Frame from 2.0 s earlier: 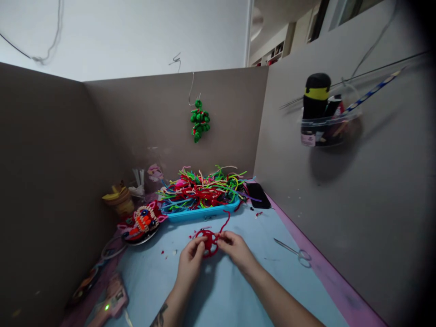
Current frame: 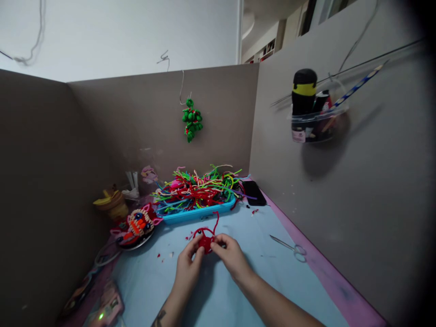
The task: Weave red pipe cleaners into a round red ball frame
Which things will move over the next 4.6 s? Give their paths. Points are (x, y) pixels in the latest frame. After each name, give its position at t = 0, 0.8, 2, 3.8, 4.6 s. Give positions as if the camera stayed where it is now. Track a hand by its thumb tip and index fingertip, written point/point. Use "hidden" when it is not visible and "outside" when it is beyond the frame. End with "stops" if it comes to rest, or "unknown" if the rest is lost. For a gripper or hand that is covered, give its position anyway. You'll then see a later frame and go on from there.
right hand: (211, 243)/(215, 248) (210, 246)/(210, 246) (213, 240)/(210, 235) (212, 238)/(215, 240) (220, 236)/(214, 234)

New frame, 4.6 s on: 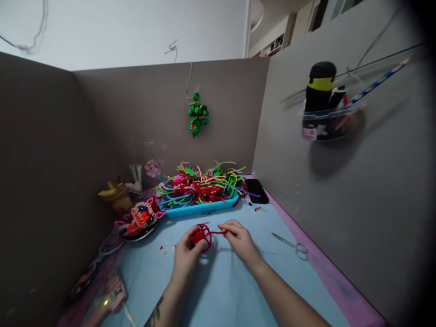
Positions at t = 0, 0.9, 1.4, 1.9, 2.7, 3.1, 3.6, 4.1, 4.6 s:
right hand: (222, 231)/(217, 229) (213, 250)/(212, 241) (213, 243)/(215, 240) (212, 247)/(207, 238) (212, 247)/(218, 249) (212, 248)/(215, 249) (215, 247)/(214, 232) (213, 238)/(215, 239) (214, 241)/(215, 240)

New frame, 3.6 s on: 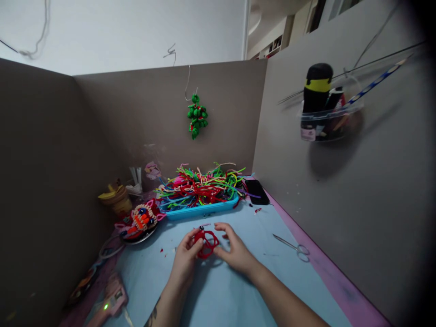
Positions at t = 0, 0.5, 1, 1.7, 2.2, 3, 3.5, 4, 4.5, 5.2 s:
right hand: (215, 249)/(214, 234) (213, 240)/(216, 241) (215, 243)/(215, 242) (211, 248)/(206, 247) (214, 245)/(210, 248) (213, 247)/(209, 247) (217, 238)/(212, 240) (214, 242)/(211, 243) (216, 241)/(213, 243) (216, 239)/(215, 243)

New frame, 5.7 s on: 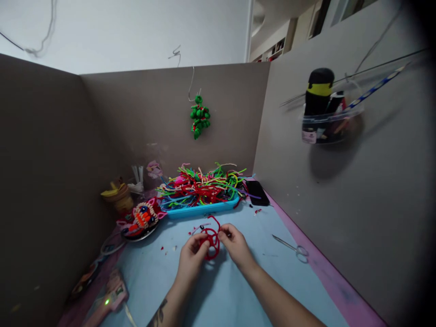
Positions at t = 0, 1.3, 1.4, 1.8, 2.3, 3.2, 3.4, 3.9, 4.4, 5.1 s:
red pipe cleaner ball frame: (209, 243) (207, 241) (208, 241) (209, 241) (212, 246) (212, 241) (206, 236) stops
left hand: (209, 242)/(207, 238) (209, 242)/(206, 238) (210, 242)/(207, 239) (211, 243)/(208, 240) (206, 238)/(204, 230) (208, 239)/(203, 228) (205, 238)/(200, 228) (205, 239)/(200, 227) (205, 239)/(201, 229) (208, 241)/(203, 231)
right hand: (218, 233)/(218, 236) (212, 242)/(216, 245) (212, 242)/(218, 246) (212, 242)/(215, 232) (215, 241)/(216, 242) (213, 237)/(214, 241) (215, 238)/(217, 234) (214, 244)/(211, 245) (211, 244)/(211, 248) (209, 242)/(214, 243)

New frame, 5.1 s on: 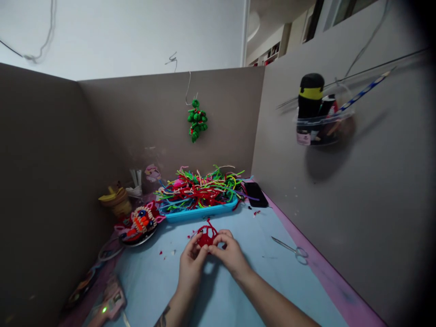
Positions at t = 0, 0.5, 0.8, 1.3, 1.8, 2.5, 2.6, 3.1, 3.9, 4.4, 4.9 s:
red pipe cleaner ball frame: (207, 237) (210, 244) (211, 248) (211, 233) (207, 237) (205, 237) (205, 239) (209, 243) (202, 242) (204, 244) (211, 249)
left hand: (207, 244)/(202, 234) (210, 245)/(208, 234) (210, 247)/(208, 236) (207, 247)/(203, 236) (209, 252)/(210, 244) (206, 249)/(207, 244) (204, 247)/(206, 243) (202, 241)/(202, 238) (199, 240)/(198, 237) (200, 241)/(200, 238) (206, 245)/(207, 243)
right hand: (209, 246)/(214, 246) (208, 250)/(211, 243) (213, 244)/(214, 247) (218, 235)/(215, 235) (213, 240)/(209, 242) (211, 243)/(209, 244) (212, 242)/(211, 245) (221, 234)/(220, 233) (220, 245)/(216, 244) (220, 242)/(217, 242) (217, 245)/(215, 247)

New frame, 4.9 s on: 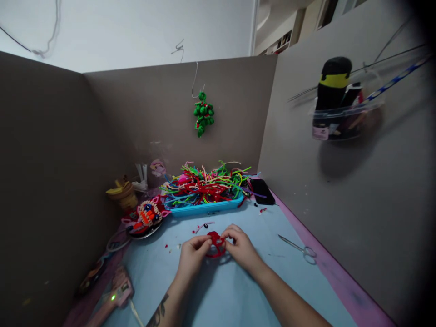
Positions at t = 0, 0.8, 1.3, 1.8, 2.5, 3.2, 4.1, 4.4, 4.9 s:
red pipe cleaner ball frame: (216, 244) (216, 240) (215, 240) (215, 238) (211, 233) (213, 235) (214, 237) (216, 239) (209, 231)
right hand: (223, 241)/(221, 243) (213, 246)/(214, 232) (220, 241)/(221, 246) (218, 246)/(214, 253) (218, 249)/(219, 256) (221, 239)/(219, 242) (218, 238)/(216, 238) (220, 238)/(220, 245) (215, 250)/(209, 249)

